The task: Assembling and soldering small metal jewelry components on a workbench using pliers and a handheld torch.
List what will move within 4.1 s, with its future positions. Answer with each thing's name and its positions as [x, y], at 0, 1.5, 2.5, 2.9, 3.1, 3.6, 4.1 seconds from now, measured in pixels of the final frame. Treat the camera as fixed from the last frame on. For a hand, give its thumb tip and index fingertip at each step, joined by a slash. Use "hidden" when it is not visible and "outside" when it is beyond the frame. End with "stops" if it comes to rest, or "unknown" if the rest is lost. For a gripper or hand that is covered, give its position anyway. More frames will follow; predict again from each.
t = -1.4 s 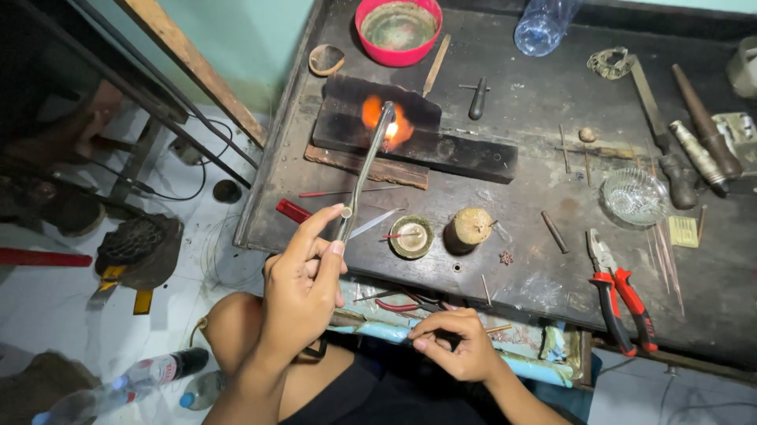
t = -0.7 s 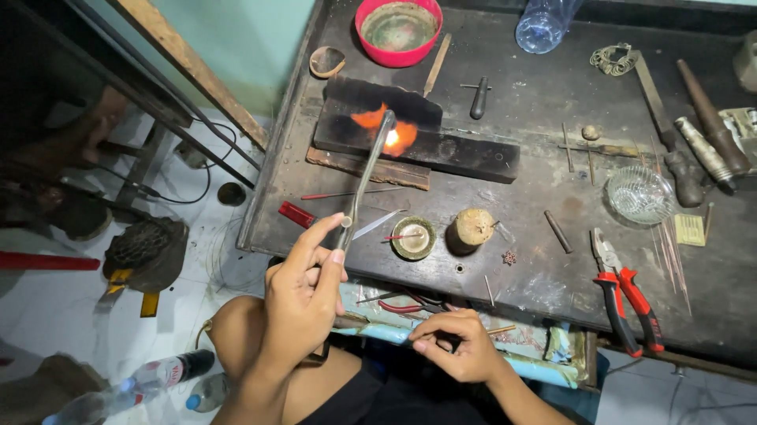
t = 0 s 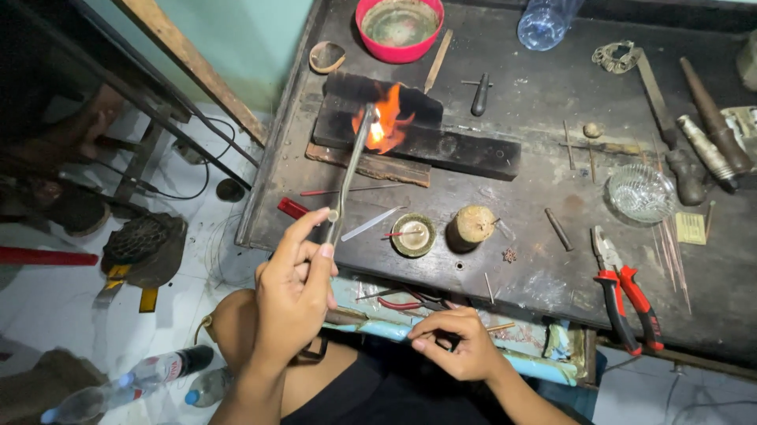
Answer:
metal gas torch with hose: [338, 207] [342, 203] [339, 208] [344, 209] [347, 218] [344, 224] [339, 219]
left hand: [326, 248]/[328, 213] [329, 245]/[333, 210] [326, 251]/[327, 215] [329, 251]/[332, 216] [331, 259]/[335, 225] [332, 263]/[331, 230] [328, 259]/[327, 225]

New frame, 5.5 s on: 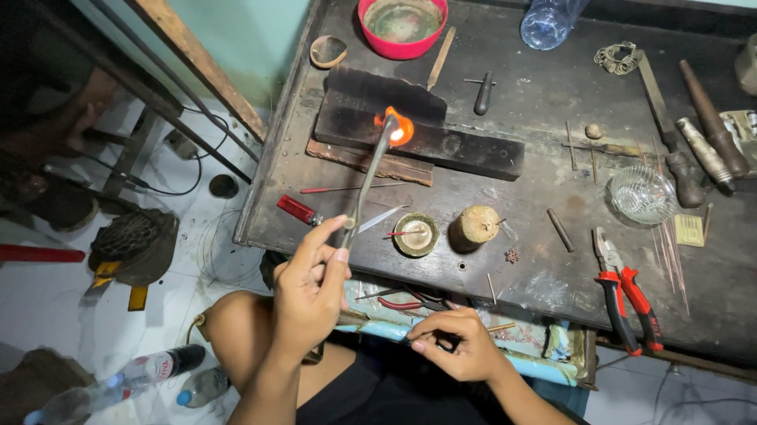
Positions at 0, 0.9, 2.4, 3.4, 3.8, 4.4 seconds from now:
metal gas torch with hose: [354, 213] [336, 201] [335, 211] [80, 203] [172, 153] [244, 114]
left hand: [340, 254]/[344, 222] [324, 243]/[325, 208] [324, 249]/[324, 216] [125, 269]/[64, 225] [101, 201]/[103, 189] [233, 138]/[232, 154]
right hand: [411, 342]/[408, 338] [411, 342]/[410, 339] [409, 335]/[407, 335] [403, 360]/[410, 352] [402, 354]/[412, 345] [476, 347]/[484, 344]

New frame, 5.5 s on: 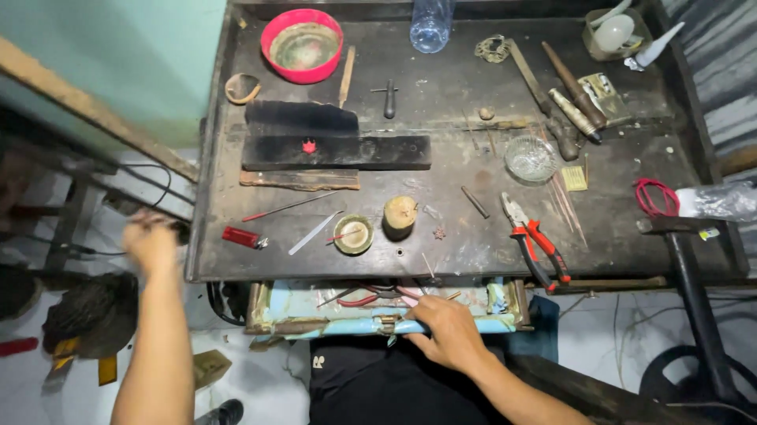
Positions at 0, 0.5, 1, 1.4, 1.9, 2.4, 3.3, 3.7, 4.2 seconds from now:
light blue wooden drawer: [388, 307] [391, 342] stops
tiny copper wire ring: hidden hidden hidden hidden [575, 283] [518, 277] [416, 266] stops
left hand: [161, 221]/[142, 209] [363, 283]/[373, 277] [408, 293]/[414, 290] [403, 282]/[408, 278] [551, 272]/[562, 256] [448, 276]/[456, 258] [404, 291]/[410, 249] [396, 294]/[413, 241] [388, 296]/[409, 240]
right hand: [403, 334]/[410, 318] [421, 418]/[418, 398] [443, 275]/[440, 274] [435, 248]/[426, 231] [599, 280]/[606, 281] [457, 269]/[463, 255] [411, 273]/[419, 262] [407, 270]/[418, 261] [409, 277]/[417, 258]

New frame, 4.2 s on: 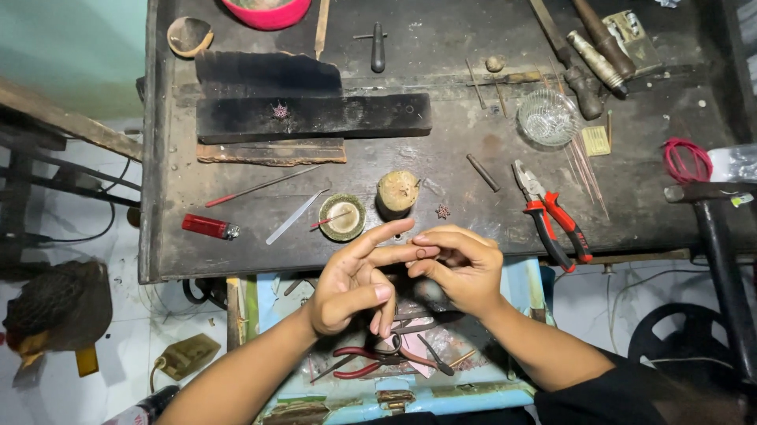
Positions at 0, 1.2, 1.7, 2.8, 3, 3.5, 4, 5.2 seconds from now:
tiny copper wire ring: [421, 253] [407, 229] [413, 232] [416, 255] [416, 256] [416, 260] [420, 251] [431, 247]
tiny copper wire ring: hidden [458, 210] [441, 231] [427, 253] [427, 255] [429, 259] hidden hidden
left hand: [386, 292]/[408, 222] [364, 272]/[402, 211] [372, 272]/[413, 215] [376, 282]/[419, 219] [374, 282]/[419, 220] [372, 287]/[421, 220] [387, 266]/[411, 216] [442, 373]/[438, 362]
right hand: [409, 265]/[418, 242] [461, 208]/[460, 205] [437, 234]/[441, 225] [411, 261]/[420, 241] [409, 264]/[416, 244] [413, 266]/[418, 244] [414, 255]/[422, 244] [438, 251]/[448, 235]

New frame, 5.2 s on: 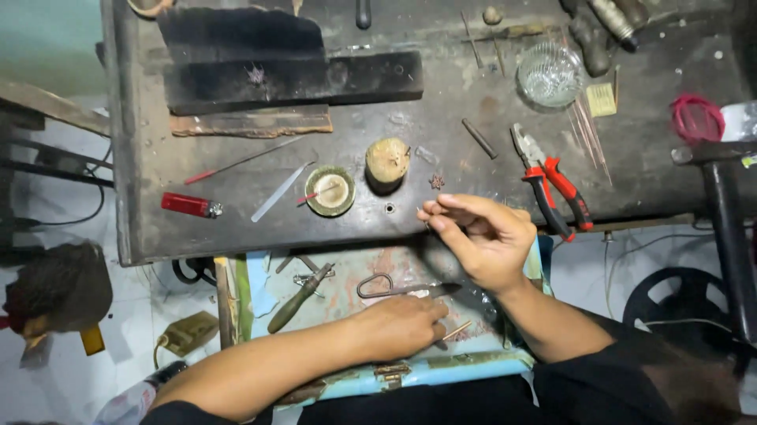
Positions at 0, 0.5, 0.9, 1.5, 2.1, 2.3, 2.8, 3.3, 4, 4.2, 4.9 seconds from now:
small red-handled needle-nose pliers: [366, 334] [366, 334] [366, 334] [350, 327] [385, 338] [398, 279] [389, 255] [388, 255] [385, 254] [386, 257] [389, 263]
tiny copper wire ring: [423, 215] [419, 231] [427, 212] [422, 209] [420, 210] [416, 208] [422, 209] [414, 229] [410, 229] [411, 236] [414, 243]
left hand: [439, 342]/[435, 332] [389, 259]/[423, 258] [404, 288]/[415, 280] [406, 336]/[413, 338] [412, 329]/[416, 323] [404, 294]/[413, 283] [395, 243]/[412, 218] [413, 255]/[426, 239] [402, 245]/[415, 240] [404, 249]/[411, 244] [404, 255]/[416, 255]
right hand: [432, 219]/[442, 201] [428, 234]/[438, 212] [433, 206]/[444, 188] [430, 214]/[440, 191] [430, 216]/[438, 191] [424, 210]/[431, 186] [427, 217]/[435, 203] [413, 231]/[420, 223] [414, 231]/[419, 225] [410, 243]/[418, 220] [410, 250]/[420, 242]

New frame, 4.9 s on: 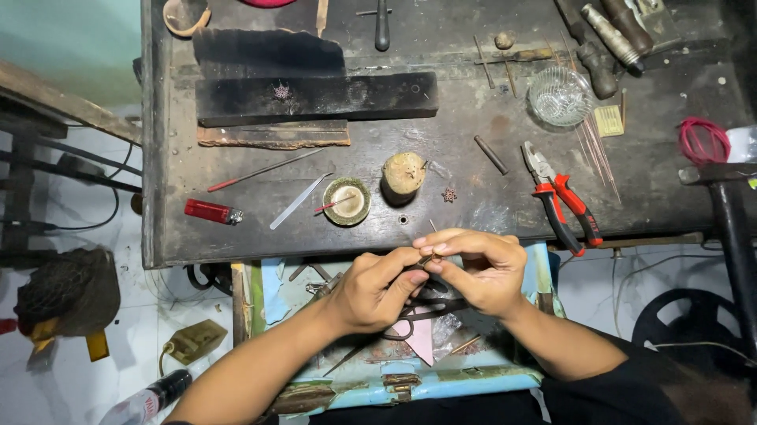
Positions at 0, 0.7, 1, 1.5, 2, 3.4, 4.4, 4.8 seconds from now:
left hand: [419, 269]/[431, 269] [419, 271]/[429, 267] [420, 271]/[431, 267] [418, 260]/[428, 264] stops
right hand: [426, 263]/[436, 256] [430, 267]/[441, 259] [430, 266]/[441, 258] [426, 258]/[435, 245] [425, 246]/[430, 237] [427, 249]/[431, 245] stops

